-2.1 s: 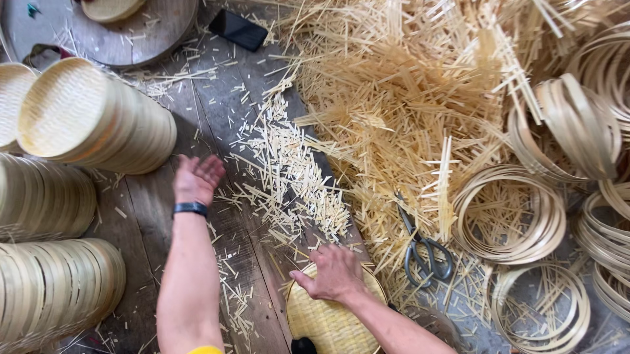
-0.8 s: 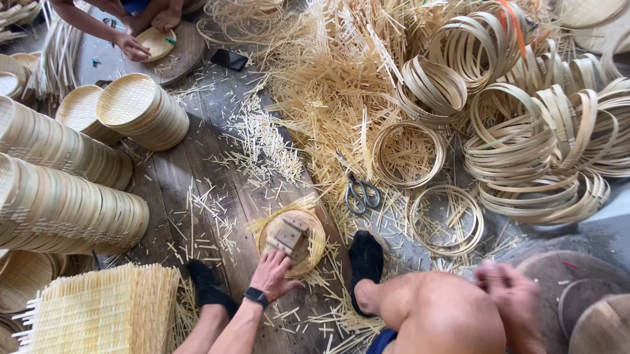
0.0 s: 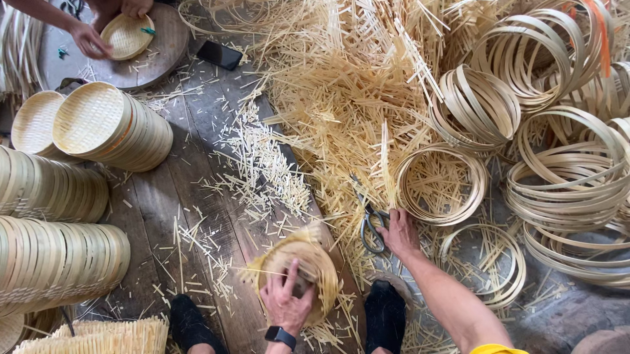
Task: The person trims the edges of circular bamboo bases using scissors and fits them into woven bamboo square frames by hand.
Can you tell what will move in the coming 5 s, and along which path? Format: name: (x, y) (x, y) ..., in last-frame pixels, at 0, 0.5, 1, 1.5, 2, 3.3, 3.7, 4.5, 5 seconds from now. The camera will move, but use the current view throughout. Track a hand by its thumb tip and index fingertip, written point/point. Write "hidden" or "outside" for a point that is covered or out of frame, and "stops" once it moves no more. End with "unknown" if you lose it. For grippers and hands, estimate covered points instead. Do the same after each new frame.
large metal scissors: (371, 218) (374, 217) (394, 262) (375, 257) (338, 278) (347, 244) (350, 245) (349, 246) (340, 246)
round wooden mold with block handle: (298, 276) (307, 264) (300, 262) (301, 262) (297, 267) (308, 276) (298, 272) (307, 276) (306, 278)
round woven bamboo tray: (298, 280) (307, 267) (300, 265) (301, 264) (297, 270) (307, 279) (299, 275) (305, 279) (305, 280)
left hand: (314, 286)/(292, 257) (323, 273)/(306, 244) (315, 272)/(278, 240) (321, 275)/(293, 249) (315, 284)/(303, 260) (317, 294)/(301, 245) (322, 284)/(285, 245) (303, 302)/(311, 255) (330, 289)/(305, 253)
right hand: (379, 228)/(393, 213) (386, 242)/(390, 224) (390, 273)/(408, 273) (377, 271)/(391, 255) (336, 278)/(348, 292) (357, 250)/(366, 235) (358, 251)/(369, 238) (367, 245)/(371, 240) (351, 254)/(365, 232)

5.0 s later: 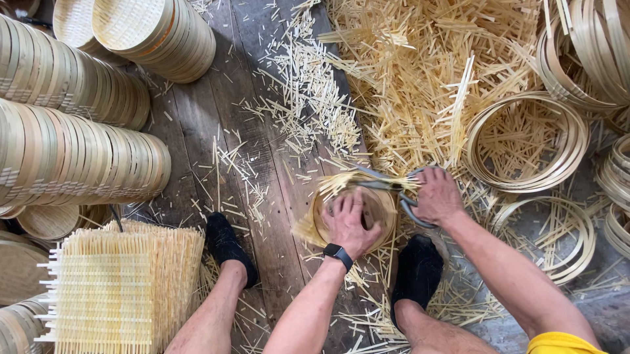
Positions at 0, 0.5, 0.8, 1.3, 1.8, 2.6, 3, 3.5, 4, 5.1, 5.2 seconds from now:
large metal scissors: (397, 187) (394, 186) (401, 186) (398, 188) (397, 185) (401, 189) (412, 196) (424, 203) (411, 180) stops
left hand: (379, 228)/(358, 188) (365, 237)/(372, 199) (364, 234)/(375, 213) (370, 221)/(329, 189) (365, 226)/(341, 183) (375, 224)/(341, 187) (369, 231)/(347, 187) (364, 245)/(364, 199) (363, 242)/(369, 212) (334, 181)/(311, 156) (334, 178)/(321, 161)
right hand: (405, 197)/(426, 177) (416, 195)/(424, 197) (410, 192)/(428, 179) (407, 197)/(423, 180) (402, 191)/(422, 177) (417, 189)/(425, 185) (420, 194)/(431, 186) (431, 186)/(428, 185) (427, 180)/(435, 183) (416, 191)/(426, 190) (418, 201)/(430, 192)

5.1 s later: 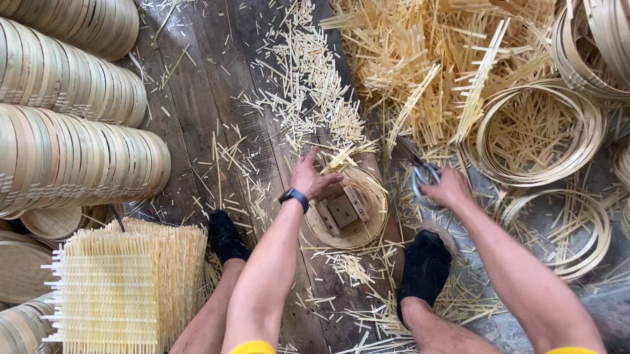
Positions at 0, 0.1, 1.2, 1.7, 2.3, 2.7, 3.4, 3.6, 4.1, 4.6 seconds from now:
round wooden mold with block handle: (344, 209) (344, 209) (344, 209) (361, 219) (356, 221) (351, 228) (359, 221) (361, 218) (387, 222) (371, 226)
round woven bamboo tray: (345, 210) (345, 210) (345, 210) (362, 219) (357, 226) (351, 232) (353, 208) (354, 205) (327, 245) (179, 35)
left hand: (339, 175)/(315, 149) (339, 173)/(325, 154) (342, 153)/(343, 151) (325, 209)/(317, 202) (332, 241)/(335, 237) (343, 255)/(340, 247) (331, 220)/(332, 202) (330, 216)/(334, 203) (292, 252)/(294, 244) (329, 206)/(334, 215)
right hand: (423, 186)/(434, 184) (425, 196)/(439, 187) (398, 199)/(400, 197) (397, 216)/(399, 213) (392, 229)/(388, 236) (388, 232)/(385, 238) (365, 226)/(383, 203) (368, 225)/(379, 200) (408, 226)/(398, 207) (398, 227)/(379, 209)

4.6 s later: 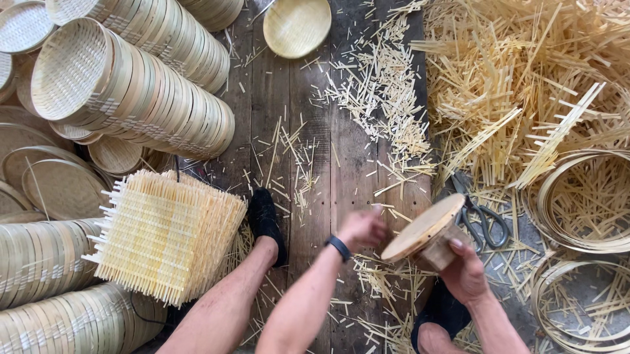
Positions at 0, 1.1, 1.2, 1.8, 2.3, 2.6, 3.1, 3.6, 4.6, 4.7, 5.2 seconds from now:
round wooden mold with block handle: (428, 232) (396, 211) (397, 210) (395, 210) (392, 205) hidden hidden hidden hidden hidden hidden
square woven bamboo mat: (150, 239) (158, 217) (155, 218) (155, 216) (101, 187) (348, 197) (388, 218) stops
thin bamboo ring: hidden hidden hidden hidden hidden hidden hidden hidden (497, 217) (485, 238) (421, 289)
left hand: (379, 208)/(380, 218) (192, 256)/(160, 235) (186, 257)/(160, 235) (198, 240)/(181, 226) (76, 241)/(77, 222) (322, 250)/(333, 241) (345, 215)/(335, 207) (365, 194)/(372, 187) (422, 223)/(436, 207) (410, 216)/(426, 209) (397, 196)/(407, 236)
right hand: (453, 242)/(432, 222) (420, 243)/(413, 244) (421, 243)/(414, 245) (423, 246)/(416, 250) (445, 234)/(438, 234) (475, 227)/(437, 224) (427, 220)/(434, 215) (520, 216)/(547, 214) (437, 280)/(439, 270) (412, 284)/(419, 264) (404, 239)/(399, 229)

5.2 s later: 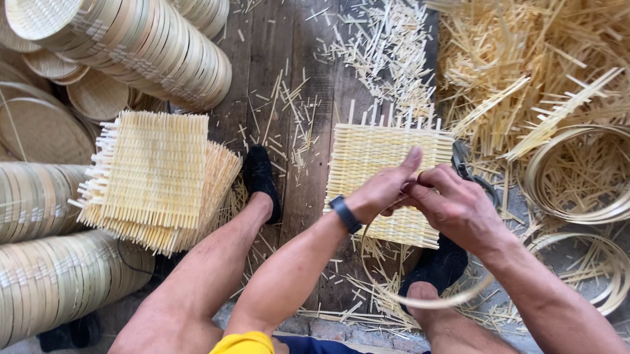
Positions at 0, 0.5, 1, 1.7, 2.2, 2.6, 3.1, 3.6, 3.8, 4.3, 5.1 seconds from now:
thin bamboo ring: (429, 246) (452, 192) (481, 189) (494, 181) (399, 153) (401, 190) (390, 181) (389, 182) (390, 179) (391, 185) (392, 190)
left hand: (412, 153)/(415, 196) (441, 189)/(440, 189) (473, 277)/(466, 254) (490, 271)/(472, 244) (329, 155)/(344, 166) (349, 148)/(348, 166) (344, 173)/(342, 163) (345, 172)/(341, 166) (344, 172)/(343, 166) (346, 175)/(342, 168) (392, 147)/(394, 134)
right hand: (414, 197)/(411, 186) (431, 195)/(439, 178) (504, 207)/(543, 173) (485, 168)/(519, 132) (472, 139)/(450, 143) (462, 145)/(456, 168) (434, 183)/(441, 176) (435, 183)/(441, 175) (437, 178)/(442, 172) (436, 184)/(445, 178) (355, 227)/(360, 183)

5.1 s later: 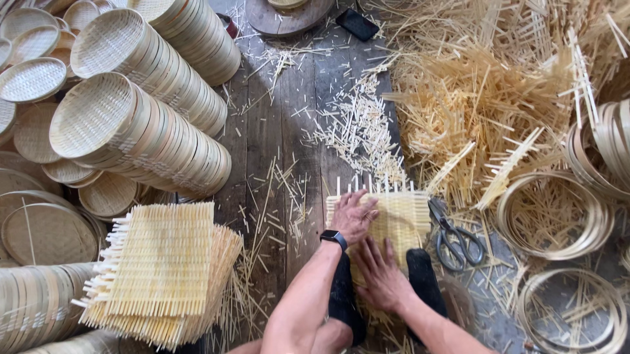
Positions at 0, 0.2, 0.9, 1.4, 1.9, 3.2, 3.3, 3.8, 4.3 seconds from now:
large metal scissors: (451, 235) (451, 235) (451, 235) (451, 235) (451, 235) (440, 245) (449, 256) (447, 266) (428, 241)
square woven bamboo mat: (382, 236) (386, 236) (381, 239) (380, 257) (378, 254) (369, 239) (370, 236) (369, 242) (374, 242)
left hand: (375, 212)/(374, 201) (378, 207)/(377, 202) (376, 206)/(373, 206) (378, 208)/(371, 217) (377, 205)/(369, 215) (393, 249)/(360, 212) (389, 248)/(368, 210) (380, 271)/(386, 226) (386, 258)/(350, 215)
right hand: (355, 291)/(353, 248) (357, 287)/(354, 249) (363, 261)/(362, 240) (387, 214)/(385, 217) (394, 208)/(393, 223) (452, 273)/(456, 259) (461, 283)/(461, 271) (440, 276)/(455, 265) (440, 249)/(451, 246)

